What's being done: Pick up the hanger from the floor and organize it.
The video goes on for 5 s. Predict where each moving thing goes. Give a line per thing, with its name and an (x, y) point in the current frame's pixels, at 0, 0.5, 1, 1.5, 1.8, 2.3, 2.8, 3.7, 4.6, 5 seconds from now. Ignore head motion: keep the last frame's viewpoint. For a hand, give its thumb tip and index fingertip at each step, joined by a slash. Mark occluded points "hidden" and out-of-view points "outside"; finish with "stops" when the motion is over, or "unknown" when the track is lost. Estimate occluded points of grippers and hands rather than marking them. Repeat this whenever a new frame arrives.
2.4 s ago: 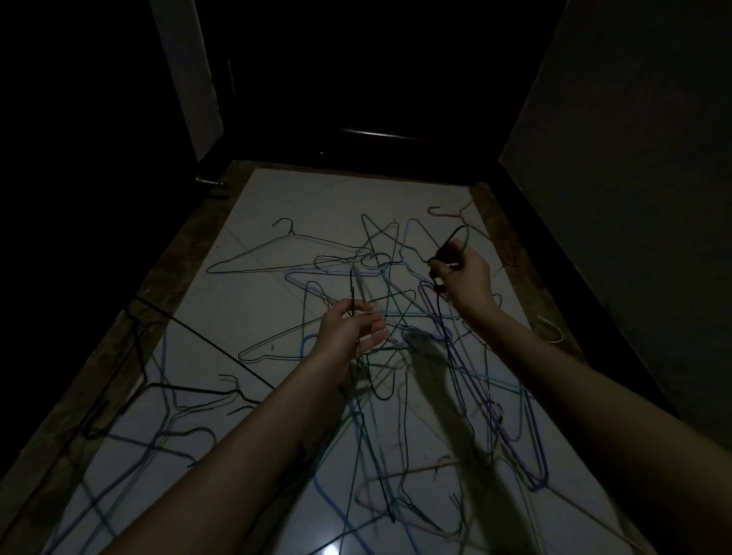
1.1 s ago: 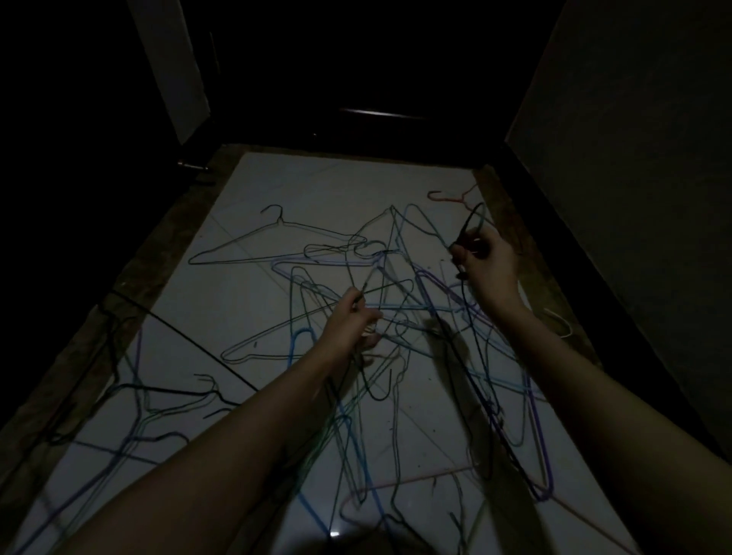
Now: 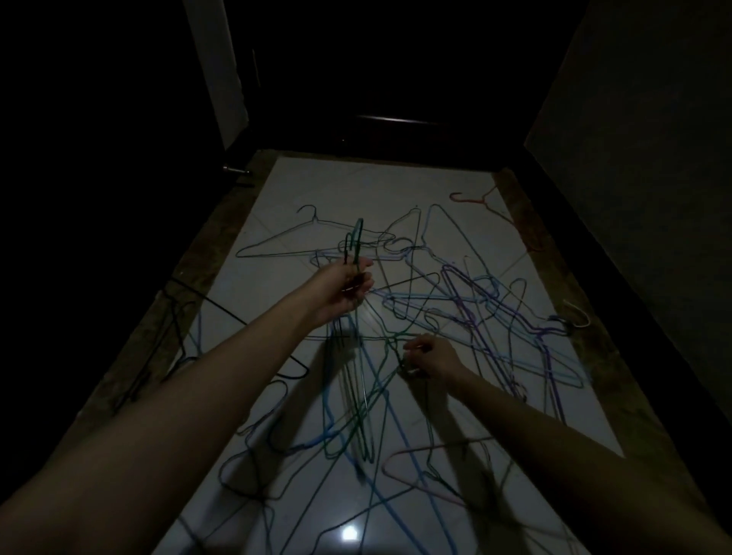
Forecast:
bunch of hangers: (355, 338) (335, 336) (322, 340) (314, 342) (284, 348) (224, 352) (275, 335) (323, 398) (372, 417) (369, 417)
green wire hanger: (395, 372) (376, 369) (362, 349) (362, 363) (339, 366) (277, 367) (299, 320) hidden hidden hidden
left hand: (362, 266)/(371, 264) (343, 272)/(351, 272) (329, 270)/(336, 270) (323, 266)/(334, 263) (294, 272)/(302, 273) (228, 268)/(234, 267) (260, 265)/(277, 256) (340, 323)/(340, 320) (405, 346)/(416, 338) (401, 347)/(411, 339)
right hand: (406, 356)/(406, 351) (375, 354)/(382, 349) (380, 310)/(373, 305) (384, 329)/(374, 324) (355, 328)/(344, 323) (299, 330)/(285, 326) (305, 290)/(299, 277) (423, 414)/(418, 401) (483, 516)/(498, 473) (493, 501)/(498, 470)

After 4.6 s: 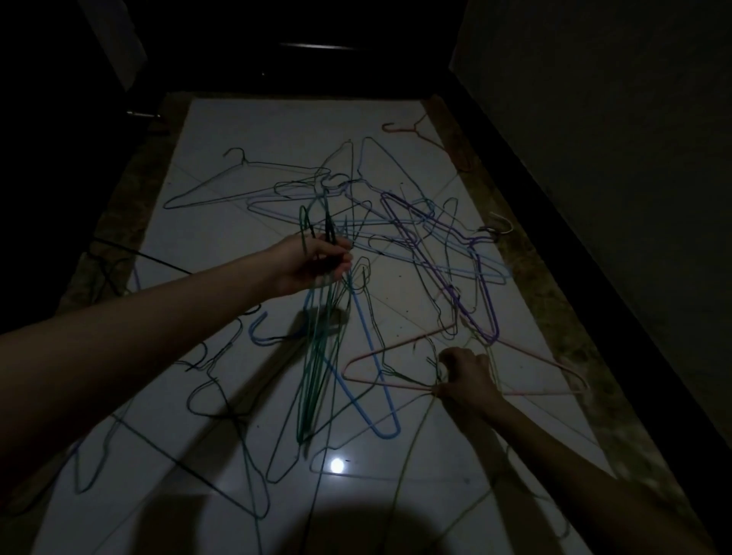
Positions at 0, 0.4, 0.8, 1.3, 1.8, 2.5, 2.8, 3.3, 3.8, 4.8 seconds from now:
bunch of hangers: (320, 320) (317, 321) (316, 316) (313, 317) (314, 319) (348, 303) (374, 298) (380, 306) (433, 330) (425, 328)
dark green wire hanger: (349, 378) (349, 378) (348, 379) (352, 374) (350, 376) (378, 275) (384, 273) hidden hidden hidden
lime green wire hanger: (457, 458) (457, 458) (457, 458) (457, 458) (457, 458) (457, 458) (457, 458) (457, 458) (486, 423) (478, 385)
left hand: (342, 254)/(350, 244) (338, 255)/(346, 246) (333, 254)/(339, 244) (335, 258)/(343, 248) (334, 253)/(341, 243) (366, 239)/(375, 218) (395, 243)/(406, 216) (405, 250)/(413, 240) (471, 278)/(480, 271) (466, 282)/(478, 274)
right hand: (430, 392)/(440, 358) (437, 379)/(440, 356) (442, 376)/(437, 375) (446, 346)/(443, 344) (447, 330)/(441, 330) (445, 164)/(435, 179) (416, 148)/(407, 164) (450, 245)/(444, 259) (520, 407)/(518, 395) (515, 366)/(522, 363)

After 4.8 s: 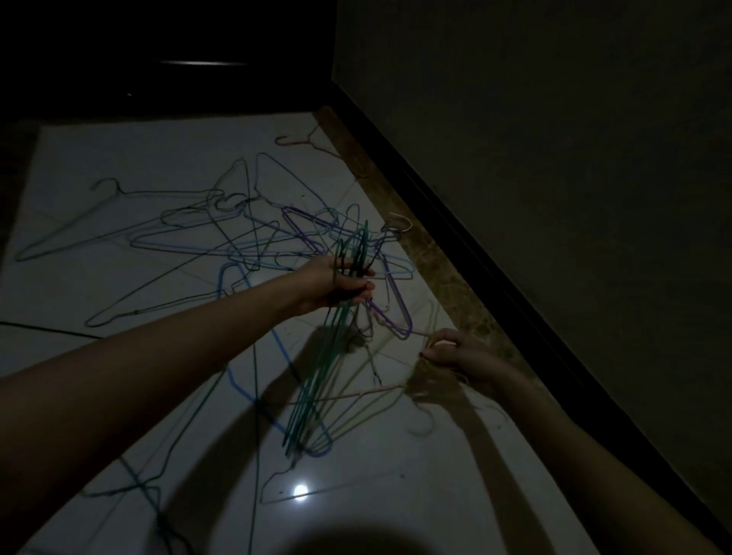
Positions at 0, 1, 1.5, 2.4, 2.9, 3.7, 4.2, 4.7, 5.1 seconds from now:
bunch of hangers: (333, 338) (325, 327) (318, 337) (289, 347) (286, 343) (310, 330) (301, 319) (311, 272) (311, 272)
lime green wire hanger: (383, 383) (305, 324) (312, 329) (283, 349) hidden hidden hidden hidden hidden
pale thin wire hanger: (372, 441) (372, 441) (372, 441) (391, 434) (351, 367) (304, 320) hidden hidden hidden
left hand: (363, 286)/(372, 276) (333, 280)/(340, 252) (326, 283)/(333, 263) (309, 291)/(318, 279) (310, 285)/(321, 271) (322, 285)/(335, 266) (314, 265)/(320, 250) (320, 225)/(323, 213) (321, 234)/(326, 222)
right hand: (422, 354)/(427, 350) (351, 265)/(352, 260) (381, 327)/(379, 324) (389, 380)/(385, 380) (371, 300)/(369, 298) (324, 258)/(318, 252) (359, 262)/(358, 256) (376, 257)/(375, 251) (383, 260)/(381, 252)

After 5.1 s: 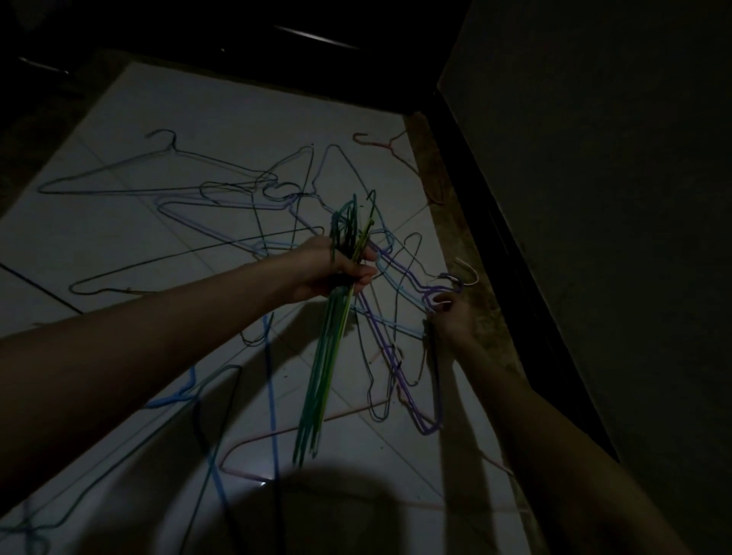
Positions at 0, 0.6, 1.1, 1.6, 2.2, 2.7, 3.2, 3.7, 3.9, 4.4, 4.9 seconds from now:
bunch of hangers: (335, 320) (310, 326) (296, 322) (296, 317) (261, 313) (234, 289) (245, 276) (242, 280) (241, 284) (235, 280) (251, 301)
purple hanger: (400, 326) (390, 337) (389, 334) (402, 315) (301, 314) (263, 292) (265, 282) (257, 285) (257, 289) (256, 292) (278, 301)
light blue hanger: (377, 298) (377, 298) (377, 298) (377, 298) hidden hidden (342, 304) (344, 305) (349, 308) (356, 301) (303, 294)
left hand: (364, 276)/(375, 262) (341, 279)/(353, 264) (326, 275)/(336, 261) (322, 260)/(335, 245) (267, 246)/(276, 220) (242, 224)/(252, 205) (264, 226)/(271, 203) (263, 236)/(273, 216) (262, 238)/(275, 217) (249, 226)/(265, 203) (247, 237)/(258, 215)
right hand: (430, 318)/(432, 307) (403, 344)/(404, 339) (424, 331)/(423, 324) (439, 304)/(441, 290) (274, 280)/(281, 262) (307, 292)/(307, 282) (354, 291)/(363, 281) (360, 302)/(372, 293) (368, 313)/(373, 302) (377, 283)/(377, 275) (302, 254)/(305, 241)

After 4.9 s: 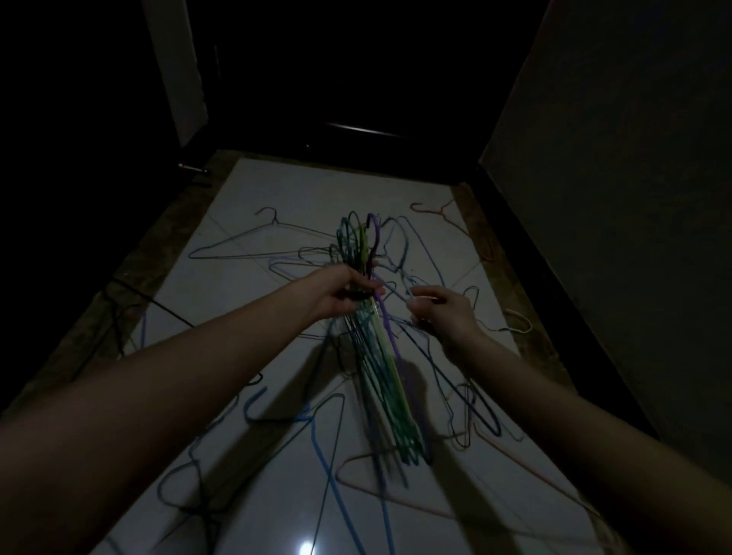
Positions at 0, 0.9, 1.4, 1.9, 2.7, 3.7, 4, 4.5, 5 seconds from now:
bunch of hangers: (374, 338) (330, 323) (267, 342) (215, 347) (219, 353) (270, 354) (266, 357) (253, 348) (272, 347)
purple hanger: (392, 338) (344, 317) (283, 347) (226, 351) (232, 358) (281, 366) (279, 363) (263, 354) (283, 354)
light blue hanger: (417, 332) (355, 342) (284, 350) (222, 357) (227, 367) (281, 374) (277, 373) (264, 366) (284, 362)
thick blue hanger: (345, 433) (345, 433) (345, 433) (343, 428) (347, 429) (370, 427) (365, 391) (385, 345) (361, 363)
left hand: (372, 291)/(381, 276) (334, 287)/(337, 260) (274, 300)/(272, 276) (227, 304)/(227, 281) (236, 306)/(238, 283) (292, 304)/(299, 281) (294, 302)/(299, 281) (278, 285)/(279, 270) (308, 289)/(312, 275)
right hand: (408, 304)/(409, 294) (336, 325)/(338, 302) (287, 369)/(296, 359) (295, 422)/(297, 403) (320, 391)/(319, 389) (372, 345)/(370, 344) (359, 324)/(354, 323) (400, 294)/(392, 291) (400, 282)/(386, 273)

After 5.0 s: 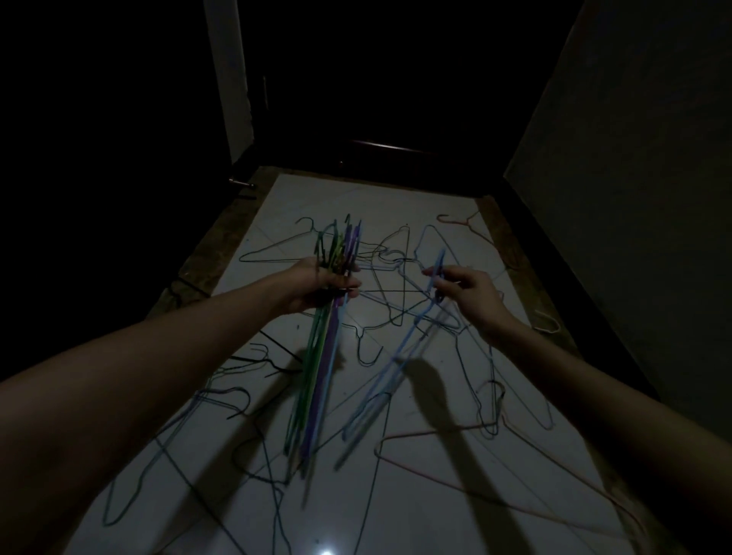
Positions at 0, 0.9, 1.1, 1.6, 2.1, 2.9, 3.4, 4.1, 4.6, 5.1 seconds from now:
bunch of hangers: (325, 332) (383, 355) (392, 354) (417, 358) (435, 368) (444, 363) (442, 359) (443, 353) (397, 333) (354, 192)
purple hanger: (334, 338) (391, 361) (398, 359) (423, 364) (438, 374) (450, 370) (451, 366) hidden hidden hidden
thick blue hanger: (400, 349) (404, 365) (410, 358) (435, 363) (451, 374) (465, 372) (472, 370) (477, 356) (423, 346) (380, 172)
pink hanger: (501, 471) (501, 471) (501, 471) (501, 471) (503, 470) (573, 435) (497, 373) (464, 348) hidden hidden
left hand: (356, 283)/(360, 272) (402, 311)/(410, 298) (414, 310)/(418, 298) (437, 317)/(444, 305) (457, 330)/(464, 319) (462, 325)/(475, 313) (451, 319)/(460, 313) (445, 318)/(460, 314) (398, 301)/(411, 287) (353, 151)/(361, 140)
right hand: (436, 278)/(423, 270) (404, 280)/(403, 274) (417, 284)/(419, 276) (495, 392)/(491, 383) (501, 421)/(503, 418) (556, 367)/(559, 366) (488, 309)/(493, 314) (448, 295)/(448, 302) (413, 319)/(421, 307) (360, 211)/(367, 198)

